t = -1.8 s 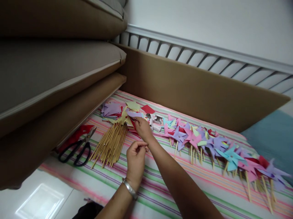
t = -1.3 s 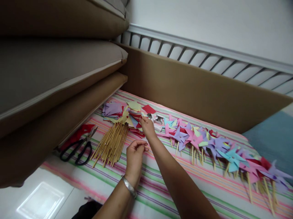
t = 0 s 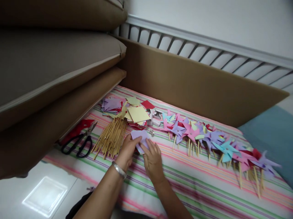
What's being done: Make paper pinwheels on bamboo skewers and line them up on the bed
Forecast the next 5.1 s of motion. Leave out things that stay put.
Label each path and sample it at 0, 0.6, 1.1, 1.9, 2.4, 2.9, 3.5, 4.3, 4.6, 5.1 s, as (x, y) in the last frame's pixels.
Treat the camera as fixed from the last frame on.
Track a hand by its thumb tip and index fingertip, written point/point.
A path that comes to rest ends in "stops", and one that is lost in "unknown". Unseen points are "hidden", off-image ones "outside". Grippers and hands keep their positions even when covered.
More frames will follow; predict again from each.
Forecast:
purple paper square: (141, 139) (138, 143) (138, 144) (143, 141) (146, 139) (149, 138) (144, 139) (144, 141) stops
small stack of blue and yellow paper squares: (141, 142) (146, 147) (147, 147) (151, 154) stops
left hand: (139, 135)/(140, 134) (132, 142)/(133, 131) (134, 143)/(134, 131) (134, 139)/(133, 131) (135, 134)/(134, 130) (139, 135)/(136, 130) (146, 140)/(143, 137) (141, 136)/(140, 134) (141, 141)/(142, 137) (142, 142)/(142, 139)
right hand: (145, 152)/(140, 142) (147, 149)/(146, 143) (144, 149)/(146, 141) (150, 145)/(151, 150) (152, 143)/(155, 148) (155, 143)/(157, 148) (153, 144)/(155, 150) (75, 158)/(72, 158) (80, 146)/(84, 137) (83, 143)/(92, 130)

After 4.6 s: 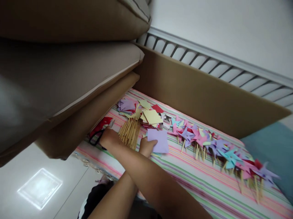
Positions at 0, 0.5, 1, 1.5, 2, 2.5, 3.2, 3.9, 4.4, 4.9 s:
purple paper square: (157, 141) (159, 142) (161, 140) (162, 139) (165, 141) (165, 141) (155, 129) (156, 130) (160, 133) (163, 135)
dark-handled scissors: (102, 134) (108, 131) (166, 141) (207, 155) (201, 167) (199, 167) (186, 165) (174, 170) stops
right hand: (103, 139)/(106, 131) (108, 137)/(113, 127) (173, 148)/(161, 141) (201, 162)/(200, 154) (202, 171)/(204, 177) (194, 164)/(196, 171) (190, 165)/(178, 159) (171, 172)/(165, 165) (172, 170)/(165, 164) (174, 169)/(166, 164)

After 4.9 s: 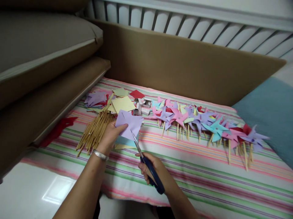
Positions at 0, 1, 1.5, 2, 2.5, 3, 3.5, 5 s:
purple paper square: (129, 125) (128, 124) (133, 127) (133, 127) (132, 127) (123, 118) (130, 118) (135, 121)
dark-handled scissors: (144, 159) (145, 160) (147, 158) (146, 159) (147, 159) (148, 156) (142, 156) (146, 154)
left hand: (129, 125)/(128, 123) (129, 124)/(128, 121) (134, 127)/(133, 124) (133, 126)/(132, 124) (130, 125)/(129, 124) (125, 122)/(121, 117) (132, 124)/(129, 119) (138, 126)/(136, 123)
right hand: (137, 162)/(136, 156) (138, 161)/(137, 157) (140, 160)/(139, 154) (138, 160)/(137, 153) (139, 162)/(138, 154) (144, 162)/(139, 153) (137, 155)/(136, 152) (139, 152)/(138, 148)

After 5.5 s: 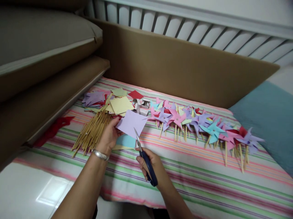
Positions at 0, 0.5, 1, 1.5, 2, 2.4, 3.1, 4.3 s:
purple paper square: (132, 124) (121, 127) (121, 122) (124, 122) (128, 123) (127, 123) (127, 122) (115, 121)
dark-handled scissors: (142, 154) (144, 159) (132, 159) (133, 158) (136, 156) (136, 156) (137, 155) (155, 151)
left hand: (120, 118)/(123, 117) (121, 127)/(121, 124) (124, 122)/(121, 119) (125, 123)/(123, 120) (129, 124)/(126, 121) (128, 124)/(126, 121) (129, 124)/(126, 120) (112, 122)/(110, 119)
right hand: (136, 155)/(135, 150) (138, 165)/(138, 156) (129, 158)/(126, 156) (130, 155)/(127, 155) (131, 154)/(130, 151) (130, 153)/(129, 148) (129, 154)/(129, 147) (154, 152)/(147, 141)

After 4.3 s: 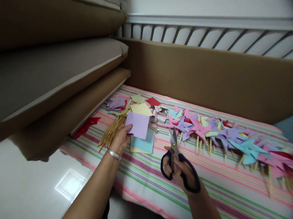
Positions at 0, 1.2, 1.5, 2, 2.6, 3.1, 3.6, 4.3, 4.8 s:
purple paper square: (137, 125) (169, 157) stops
dark-handled scissors: (176, 158) (200, 161) (196, 158) (191, 153) (189, 152) (180, 149) (161, 165) (157, 173) (157, 171)
light blue paper square: (143, 142) (154, 144) (156, 145) (167, 141) (173, 152) (163, 144) (138, 131) (140, 135) (143, 136)
left hand: (134, 125)/(132, 123) (145, 152)/(149, 142) (147, 148)/(147, 141) (154, 133)/(152, 132) (160, 138)/(161, 138) (162, 143)/(159, 137) (139, 129)/(136, 125) (140, 133)/(140, 130) (143, 135)/(143, 130)
right hand: (175, 159)/(167, 147) (199, 162)/(189, 146) (194, 160)/(185, 145) (184, 155)/(183, 143) (178, 151)/(182, 141) (171, 146)/(178, 140) (158, 164)/(153, 159) (152, 174)/(150, 171) (150, 173)/(149, 167)

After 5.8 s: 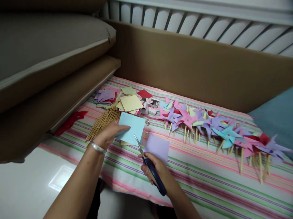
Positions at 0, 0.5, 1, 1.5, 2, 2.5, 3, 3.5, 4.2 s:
dark-handled scissors: (146, 161) (147, 161) (147, 161) (146, 160) (146, 156) (145, 155) (146, 155) stops
light blue paper square: (131, 128) (131, 128) (131, 128) (126, 124) (127, 117) (134, 119) (136, 120) stops
left hand: (132, 127)/(131, 126) (132, 127)/(132, 125) (132, 127)/(132, 125) (127, 123)/(127, 117) (130, 119)/(127, 112) (136, 120)/(133, 114) (138, 121)/(134, 115) (139, 121)/(135, 117) (136, 119)/(134, 116)
right hand: (138, 166)/(139, 158) (138, 164)/(138, 158) (137, 165)/(137, 157) (139, 164)/(139, 157) (142, 158)/(138, 153) (140, 154)/(138, 151) (141, 154)/(138, 150) (142, 153)/(139, 148) (140, 153)/(139, 147)

